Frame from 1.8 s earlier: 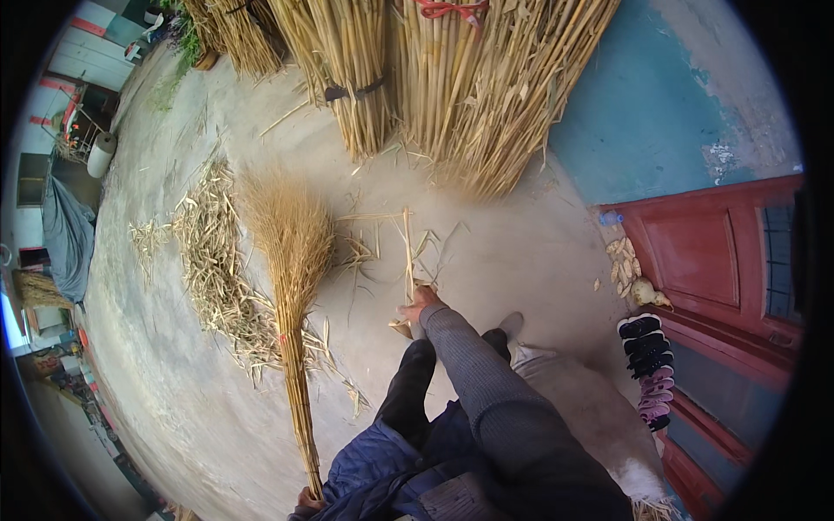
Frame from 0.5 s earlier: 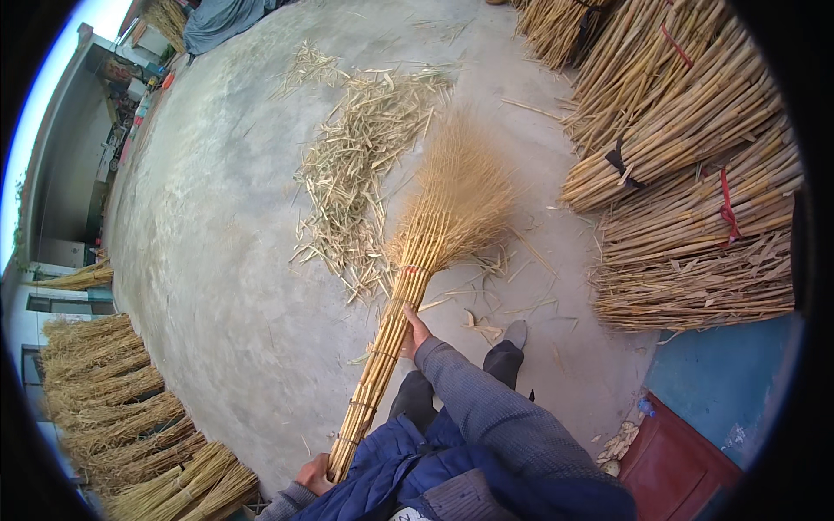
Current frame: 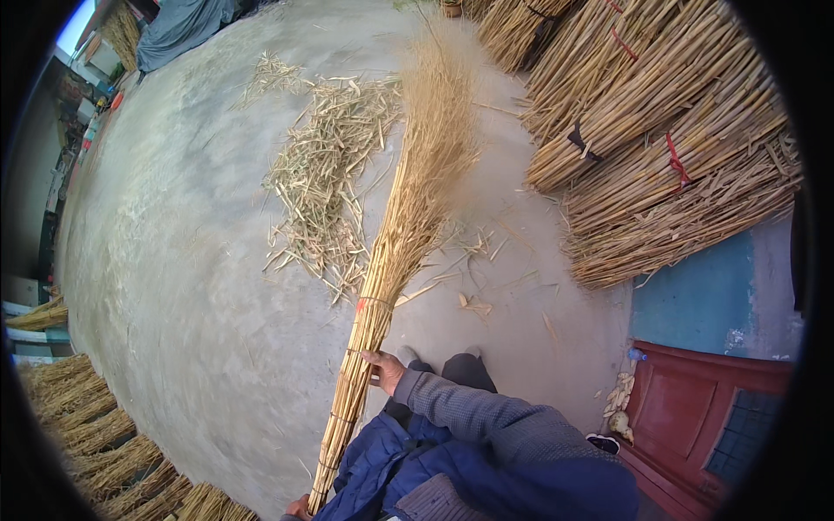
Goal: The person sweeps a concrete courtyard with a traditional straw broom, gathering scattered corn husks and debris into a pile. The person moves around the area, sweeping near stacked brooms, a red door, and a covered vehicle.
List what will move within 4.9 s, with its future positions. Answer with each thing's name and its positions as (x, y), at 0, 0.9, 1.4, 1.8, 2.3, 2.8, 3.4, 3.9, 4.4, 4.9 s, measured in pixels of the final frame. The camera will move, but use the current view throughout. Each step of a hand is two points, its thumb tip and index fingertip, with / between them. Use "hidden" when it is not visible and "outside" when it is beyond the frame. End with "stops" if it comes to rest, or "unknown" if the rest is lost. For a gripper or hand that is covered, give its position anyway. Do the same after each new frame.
long straw broom: (380, 289) (457, 391) (497, 427) (527, 412) (402, 417) (394, 427) (510, 427) (391, 439) (422, 437) (467, 446)
left hand: (329, 510)/(316, 500) (267, 460)/(263, 451) (293, 439)/(294, 427) (363, 485)/(360, 472) outside/(238, 507) (215, 487)/(205, 477) (344, 493)/(332, 481) outside/(260, 520) (259, 511)/(249, 499) (261, 462)/(253, 459)
right hand: (363, 347)/(360, 345) (388, 444)/(395, 423) (447, 439)/(454, 433) (500, 410)/(498, 414) (350, 444)/(354, 447) (328, 466)/(328, 460) (480, 417)/(477, 418) (345, 461)/(349, 463) (368, 463)/(367, 462) (421, 448)/(421, 444)

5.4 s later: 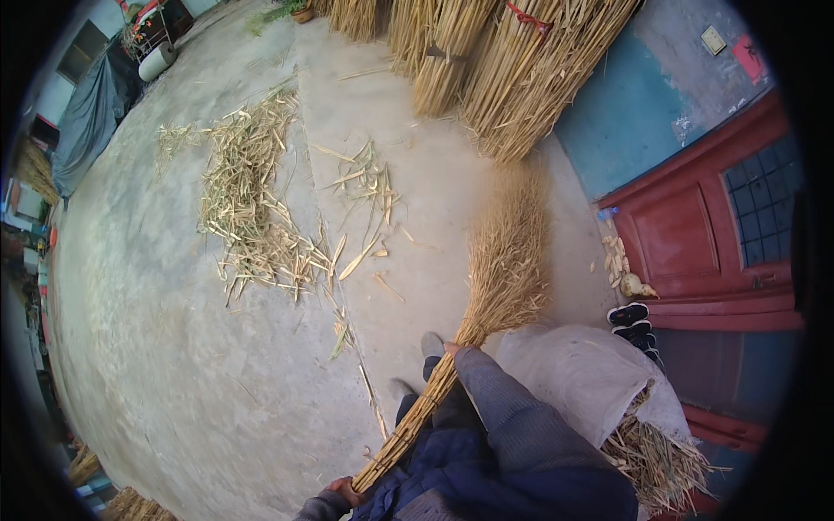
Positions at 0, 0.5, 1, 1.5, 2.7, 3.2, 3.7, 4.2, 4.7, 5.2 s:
long straw broom: (477, 326) (382, 379) (449, 316) (398, 353) (398, 352) (289, 355) (317, 323) (370, 196) (283, 199) (338, 81)
left hand: (372, 493)/(363, 488) outside (360, 500)/(344, 493) outside outside outside outside (302, 409)/(286, 406) (296, 425)/(285, 428) (284, 238)/(276, 245)
right hand: (447, 347)/(465, 351) (343, 428)/(349, 432) (422, 343)/(425, 347) (373, 400)/(374, 402) (376, 386)/(378, 389) (283, 393)/(288, 393) (307, 367)/(327, 361) (353, 232)/(359, 240) (271, 239)/(284, 242) (331, 113)/(343, 120)

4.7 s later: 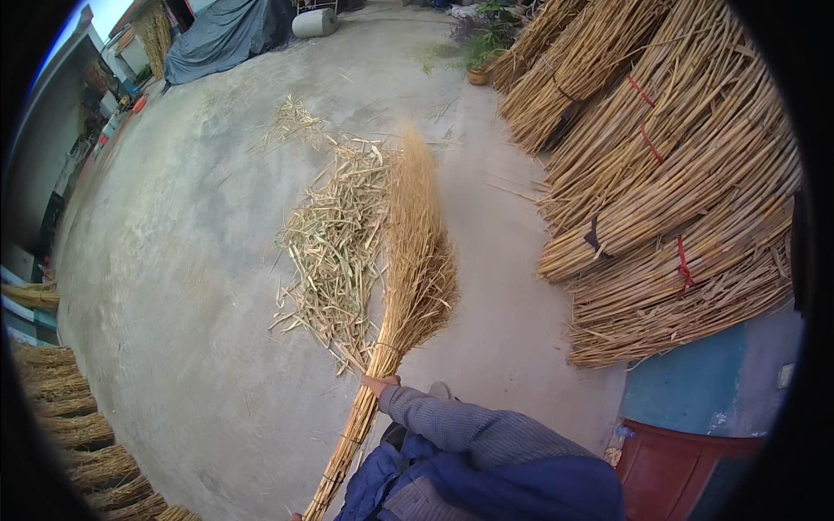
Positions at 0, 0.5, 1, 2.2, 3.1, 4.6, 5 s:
long straw broom: (391, 344) (502, 244) (427, 236) (432, 190) (418, 156) (403, 300) (461, 417)
left hand: outside/(305, 519) (382, 404)/(370, 399) (392, 433)/(370, 427) (382, 344)/(363, 344) (496, 233)/(482, 243) (622, 280)/(626, 287) (627, 234)/(642, 244)
right hand: (364, 378)/(373, 381) (476, 269)/(481, 278) (411, 259)/(426, 269) (416, 214)/(427, 226) (418, 174)/(434, 181) (437, 307)/(440, 309) (500, 397)/(502, 395)

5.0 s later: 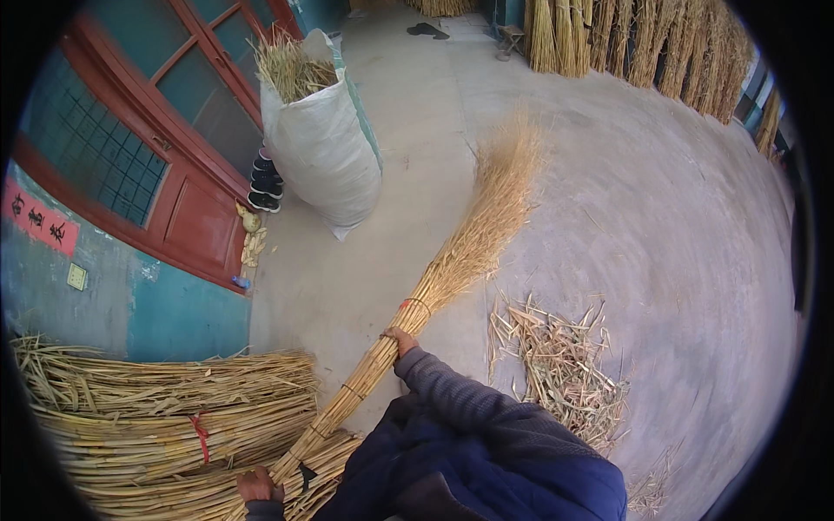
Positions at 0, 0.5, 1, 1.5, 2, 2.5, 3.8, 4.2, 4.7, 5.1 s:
long straw broom: (420, 303) (434, 278) (452, 258) (455, 206) (471, 222) (389, 191) (495, 135) (534, 147) (515, 114) (515, 109)
left hand: (278, 484)/(261, 475) (289, 411)/(279, 401) (266, 358)/(260, 342) (329, 307)/(320, 296) (293, 311)/(288, 298) (318, 363)/(299, 359) (379, 117)/(378, 114) (412, 87)/(411, 83) (402, 54)/(401, 50) (340, 36)/(341, 32)
right hand: (388, 330)/(385, 331) (413, 301)/(411, 305) (422, 279)/(418, 282) (437, 233)/(436, 238) (441, 244)/(438, 248) (372, 211)/(372, 217) (477, 163)/(472, 167) (528, 192)/(522, 193) (535, 156)/(529, 157) (515, 144)/(509, 144)

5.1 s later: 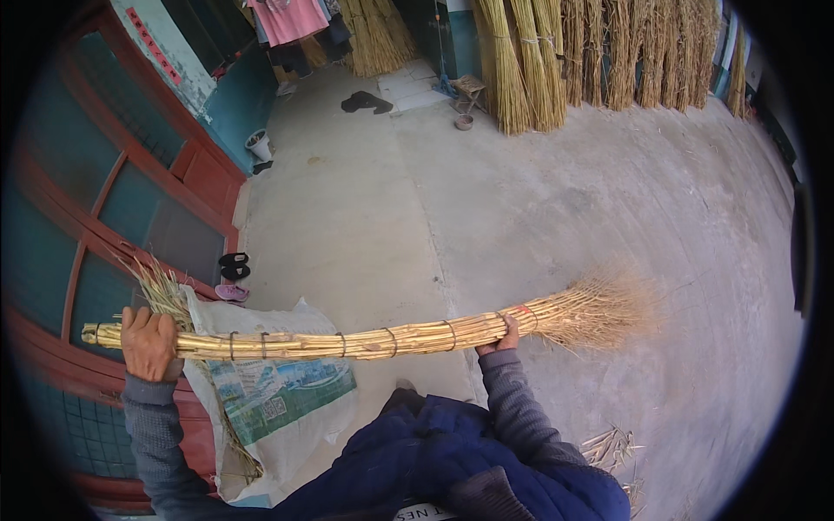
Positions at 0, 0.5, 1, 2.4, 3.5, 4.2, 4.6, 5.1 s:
long straw broom: (506, 323) (488, 311) (552, 316) (408, 161) (358, 128) (310, 123) (288, 115) (273, 117)
left hand: (174, 328)/(169, 333) (244, 338)/(245, 344) (358, 257)/(358, 251) (260, 337)/(249, 333) (287, 250)/(282, 253) (247, 226)/(241, 230) (232, 193)/(227, 197) (207, 205)/(202, 207)
right hand: (504, 314)/(495, 311) (473, 306)/(463, 306) (560, 322)/(555, 321) (389, 178)/(388, 181) (355, 138)/(356, 144) (300, 127)/(299, 131) (281, 119)/(279, 123) (259, 117)/(259, 120)

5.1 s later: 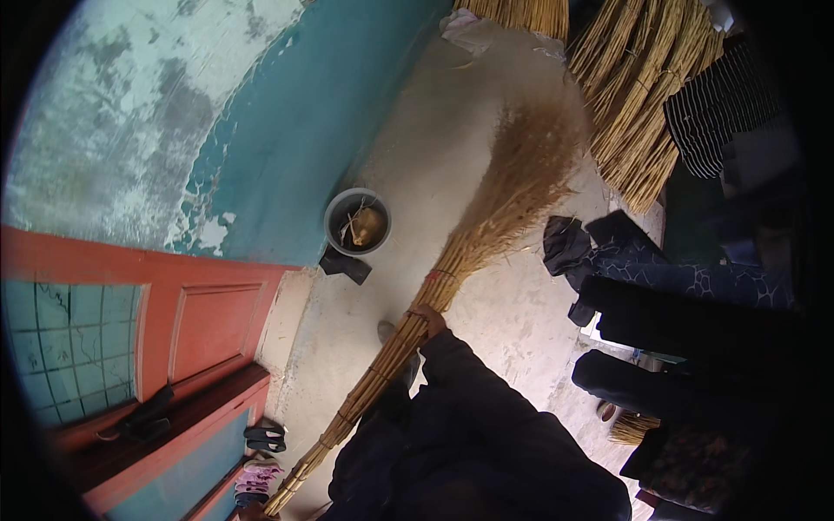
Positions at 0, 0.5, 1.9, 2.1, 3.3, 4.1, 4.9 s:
long straw broom: (440, 284) (404, 163) (550, 130) (572, 158) (596, 288) (568, 358) (506, 480)
left hand: (267, 507)/(254, 498) (257, 461)/(239, 456) (292, 68)/(299, 64) (318, 28)/(325, 21) (462, 54)/(467, 56) (80, 240)/(68, 251) (121, 438)/(105, 440)
right hand: (416, 308)/(408, 311) (384, 188)/(378, 193) (533, 151)/(523, 151) (550, 196)/(540, 193) (566, 334)/(563, 325) (527, 345)/(517, 332) (486, 461)/(475, 449)

